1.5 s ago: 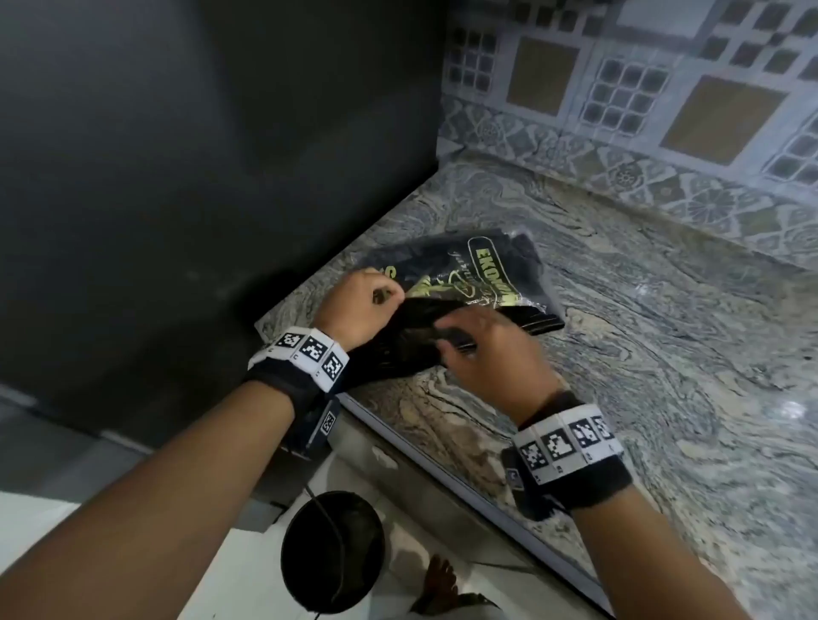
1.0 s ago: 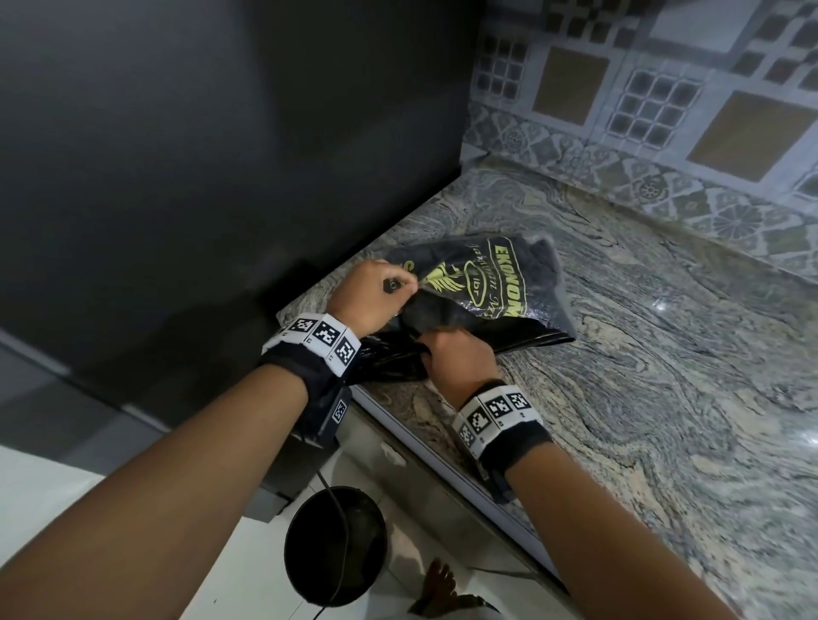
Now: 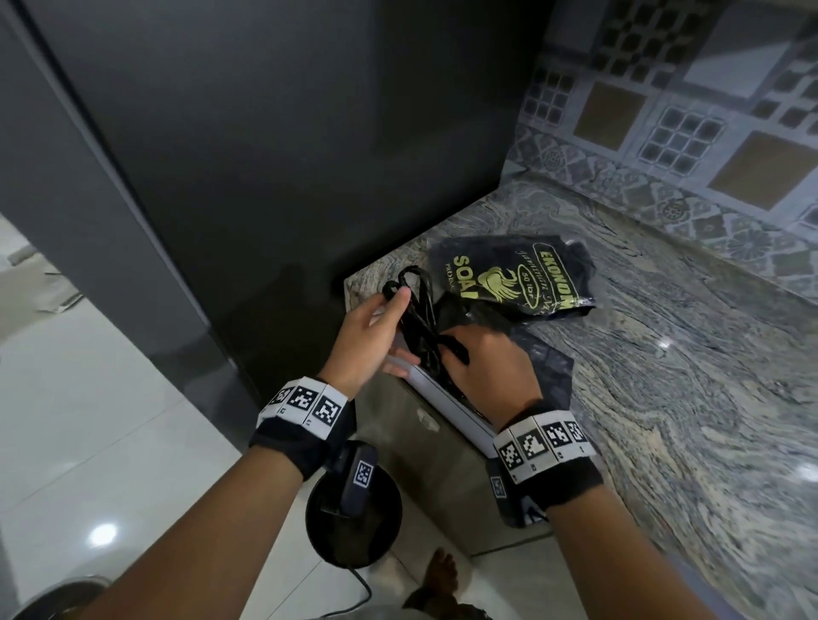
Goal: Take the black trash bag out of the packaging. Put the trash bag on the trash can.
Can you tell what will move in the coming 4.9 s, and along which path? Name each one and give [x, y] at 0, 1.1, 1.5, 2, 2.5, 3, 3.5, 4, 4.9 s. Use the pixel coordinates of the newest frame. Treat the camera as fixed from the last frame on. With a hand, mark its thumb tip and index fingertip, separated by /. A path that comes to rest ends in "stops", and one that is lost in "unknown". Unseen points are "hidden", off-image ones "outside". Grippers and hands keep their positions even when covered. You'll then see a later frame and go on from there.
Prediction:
black trash bag: [441, 339] [302, 406] [342, 443] [348, 454] [313, 450] [318, 473] [339, 481] [339, 502] [340, 513]
left hand: [410, 292]/[408, 301] [234, 364]/[249, 364] [275, 387]/[286, 389] [250, 444]/[256, 439] [252, 466]/[255, 464] [251, 495]/[252, 489] [302, 509]/[304, 502] [311, 536]/[309, 538] [300, 557]/[288, 549]
right hand: [443, 347]/[439, 334] [327, 341]/[322, 343] [330, 375]/[340, 363] [342, 355]/[343, 361] [324, 378]/[350, 381] [361, 399]/[363, 398] [376, 446]/[373, 443] [384, 463]/[383, 457] [377, 480]/[360, 469]

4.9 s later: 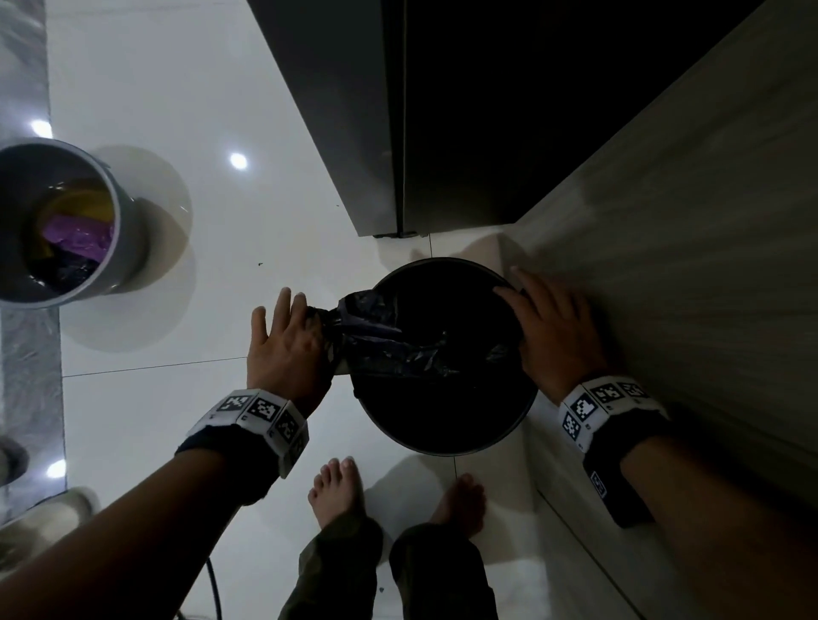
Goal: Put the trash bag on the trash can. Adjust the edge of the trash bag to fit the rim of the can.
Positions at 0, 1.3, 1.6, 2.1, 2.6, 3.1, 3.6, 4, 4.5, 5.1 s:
black trash bag: [422, 343] [432, 304] [430, 300] [437, 311] [440, 321] [443, 325] [442, 335] [444, 333] [442, 341] [438, 358]
left hand: [323, 355]/[314, 328] [340, 282]/[334, 279] [345, 272]/[354, 263] [364, 278]/[355, 325] [343, 341]/[344, 304] [334, 357]/[354, 348] [356, 373]/[364, 331] [361, 358]/[356, 353] [351, 392]/[351, 391] [361, 446]/[358, 452]
right hand: [520, 341]/[501, 298] [515, 284]/[532, 264] [507, 272]/[523, 266] [525, 294]/[526, 332] [547, 368]/[538, 384] [541, 394]/[545, 359] [522, 406]/[517, 376] [517, 419]/[512, 412] [521, 434]/[517, 427] [526, 426]/[520, 424]

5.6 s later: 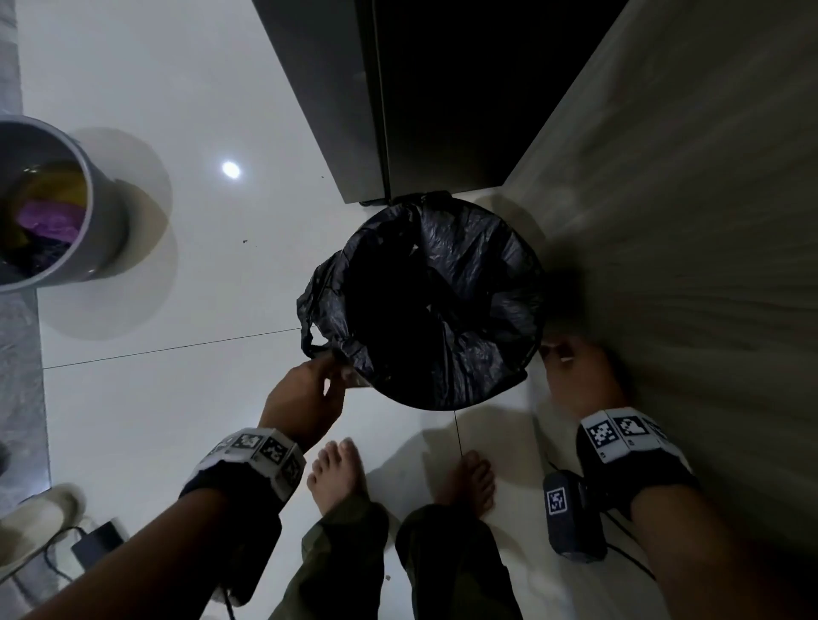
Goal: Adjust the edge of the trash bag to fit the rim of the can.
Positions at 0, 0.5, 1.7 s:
black trash bag: [432, 302] [414, 291] [436, 302]
left hand: [337, 375]/[348, 378] [453, 358]/[450, 334] [361, 274]/[343, 251]
right hand: [547, 348]/[539, 345] [449, 280]/[442, 285] [519, 282]/[512, 263]

